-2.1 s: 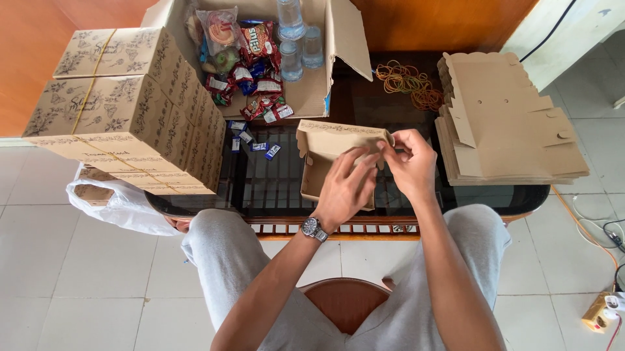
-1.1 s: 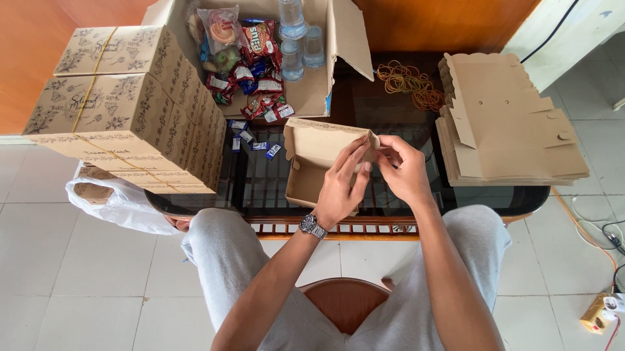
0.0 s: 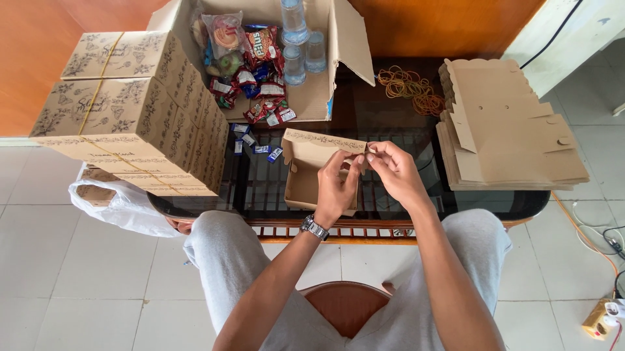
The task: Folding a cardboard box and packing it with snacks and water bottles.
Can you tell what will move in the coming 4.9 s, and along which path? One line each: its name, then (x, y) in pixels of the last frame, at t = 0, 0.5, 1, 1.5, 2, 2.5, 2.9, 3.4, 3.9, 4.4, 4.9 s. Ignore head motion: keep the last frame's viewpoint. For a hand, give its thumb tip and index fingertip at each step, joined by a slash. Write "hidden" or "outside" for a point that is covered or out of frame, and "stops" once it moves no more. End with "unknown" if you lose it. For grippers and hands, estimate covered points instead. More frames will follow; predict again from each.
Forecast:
small printed cardboard snack box: (321, 170) (320, 172) (317, 175) (317, 175) (316, 173) (317, 172) (319, 170) (331, 168) (349, 166) (351, 167) (349, 176)
left hand: (359, 159)/(361, 159) (356, 161)/(359, 156) (354, 159)/(355, 164) (355, 161)/(357, 155) (355, 162)/(350, 154) (356, 162)/(362, 151) (352, 167)/(361, 149) (337, 182)/(341, 169) (353, 198)/(348, 180) (358, 203)/(351, 169) (352, 179)/(357, 164)
right hand: (368, 157)/(365, 153) (367, 159)/(365, 153) (368, 160)/(369, 152) (366, 161)/(364, 155) (362, 162)/(362, 156) (359, 161)/(364, 153) (360, 164)/(366, 156) (373, 161)/(380, 156) (388, 156)/(394, 147) (376, 165)/(376, 156) (365, 169)/(362, 164)

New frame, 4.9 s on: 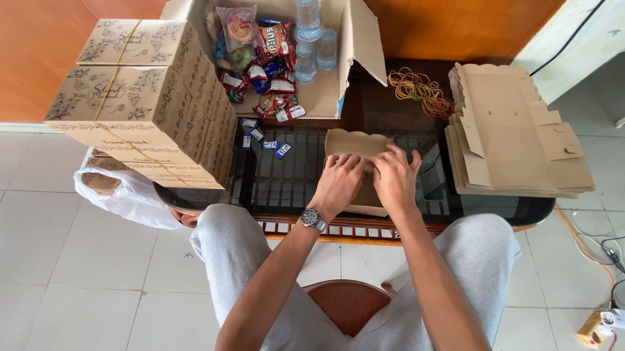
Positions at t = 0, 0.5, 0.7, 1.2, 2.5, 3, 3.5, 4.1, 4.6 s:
small printed cardboard snack box: (358, 173) (359, 175) (360, 175) (363, 171) (373, 163) stops
red Pilus snack packet: (270, 105) (270, 105) (270, 105) (270, 105) (306, 104) (377, 159) (364, 158) (368, 168) (362, 177)
left hand: (361, 176)/(366, 161) (358, 164)/(359, 162) (352, 162)/(355, 161) (346, 153)/(343, 146) (304, 123)/(309, 116) (365, 172)/(369, 174) (361, 159)/(355, 153) (356, 163)/(356, 159) (347, 177)/(344, 159)
right hand: (374, 166)/(371, 162) (377, 163)/(375, 161) (378, 164)/(375, 162) (385, 163)/(379, 160) (382, 154)/(383, 148) (381, 158)/(380, 148) (371, 165)/(375, 153) (372, 164)/(386, 151) (369, 178)/(370, 165)

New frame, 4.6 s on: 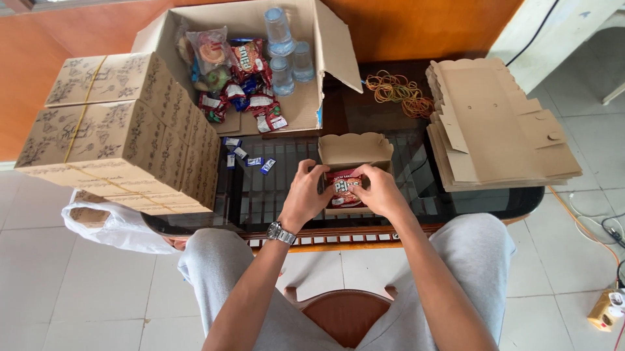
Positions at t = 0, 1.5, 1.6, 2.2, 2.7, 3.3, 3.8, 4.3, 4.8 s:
red Pilus snack packet: (346, 188) (337, 187) (336, 185) (334, 177) (341, 189) stops
blue wrapped snack bar: (246, 91) (246, 91) (246, 91) (245, 93) (295, 120) (352, 180) (335, 191) stops
left hand: (331, 189)/(326, 171) (281, 141)/(281, 142) (264, 131)/(256, 125) (249, 125)/(241, 111) (292, 131)/(295, 129) (342, 185)/(339, 186) (326, 183)/(321, 182) (296, 160)/(288, 165) (240, 101)/(237, 92)
right hand: (353, 188)/(353, 174) (339, 185)/(334, 179) (339, 186)/(336, 180) (340, 189)/(338, 180) (350, 178)/(348, 174) (357, 186)/(360, 171) (343, 198)/(343, 188) (338, 195)/(341, 189) (341, 182)/(346, 178)

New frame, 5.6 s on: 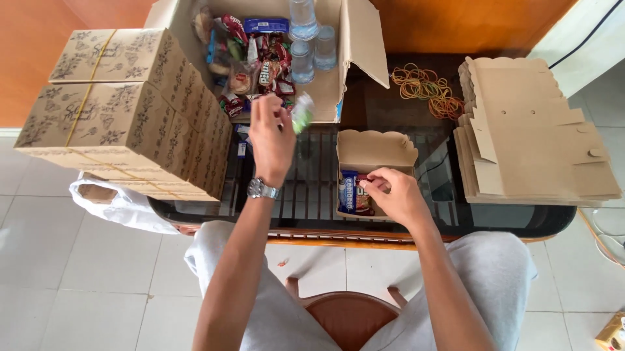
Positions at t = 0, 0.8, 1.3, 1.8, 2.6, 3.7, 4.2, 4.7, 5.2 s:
green cake in clear wrapper: (301, 114) (311, 149) (377, 186) (380, 182) (381, 183) (363, 188) stops
small blue and white candy: (279, 159) (279, 159) (279, 159) (279, 159) (279, 159) (279, 159) (279, 159) (314, 174) (360, 194)
left hand: (281, 112)/(279, 103) (312, 159)/(306, 134) (371, 187)/(357, 166) (365, 178)/(357, 168) (348, 173)/(349, 160) (341, 193)/(341, 175) (309, 173)/(310, 166) (285, 165)/(288, 157) (361, 191)/(370, 183)
right hand: (363, 186)/(367, 179) (365, 189)/(371, 181) (383, 169)/(386, 160) (378, 176)/(382, 162) (387, 173)/(397, 160) (359, 185)/(369, 174) (359, 181)/(366, 176) (383, 184)/(384, 179) (397, 175)/(401, 169)

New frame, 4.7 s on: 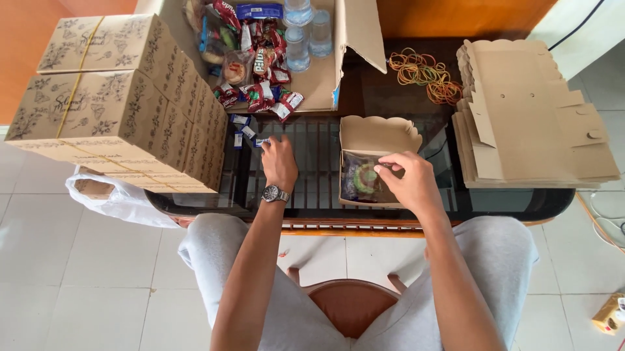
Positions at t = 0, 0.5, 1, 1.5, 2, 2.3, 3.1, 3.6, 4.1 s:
small printed cardboard snack box: (379, 161) (379, 161) (374, 157) (369, 150) (372, 153) (374, 157) stops
small blue and white candy: (314, 163) (356, 178) (360, 185) (362, 190) stops
thin blue straw: hidden hidden hidden hidden (348, 111) (355, 104) (358, 164) (347, 172) hidden
left hand: (281, 153)/(284, 145) (358, 176)/(367, 168) (373, 190)/(369, 184) (349, 158)/(349, 156) (346, 159)/(348, 154) (345, 159)/(345, 157) (340, 174)/(342, 162) (343, 174)/(347, 164) (350, 173)/(349, 163)
right hand: (379, 169)/(380, 163) (394, 158)/(398, 153) (363, 104)/(360, 100) (347, 91)/(352, 89) (354, 102)/(355, 99) (369, 107)/(372, 102) (371, 181)/(366, 171) (356, 183)/(355, 176) (297, 83)/(298, 74)

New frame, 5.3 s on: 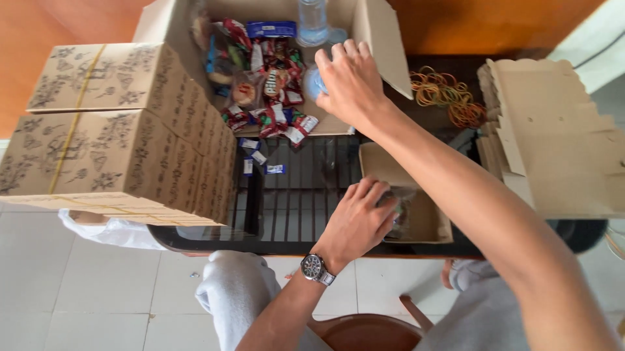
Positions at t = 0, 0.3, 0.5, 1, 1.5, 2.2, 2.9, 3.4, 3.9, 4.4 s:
small printed cardboard snack box: (404, 193) (404, 194) (405, 192) (397, 191) (395, 189) (397, 186) (407, 206) (406, 213) (405, 214) (399, 201)
clear plastic water cup: (320, 83) (407, 123) (437, 191) (425, 205) (418, 206) (427, 218) (427, 218) hidden hidden hidden
left hand: (395, 213)/(393, 204) (413, 237)/(406, 227) (414, 235)/(404, 225) (414, 237)/(400, 221) (411, 237)/(400, 217) (361, 172)/(347, 157) (353, 199)/(368, 180) (377, 219)/(367, 194) (382, 227)/(360, 196) (369, 212)/(356, 196)
right hand: (323, 90)/(326, 63) (428, 127)/(454, 130) (454, 194)/(470, 206) (416, 219)/(442, 227) (412, 219)/(428, 223) (436, 177)/(435, 161) (451, 196)/(435, 172) (445, 221)/(450, 195) (446, 220)/(440, 215) (440, 213)/(439, 205)

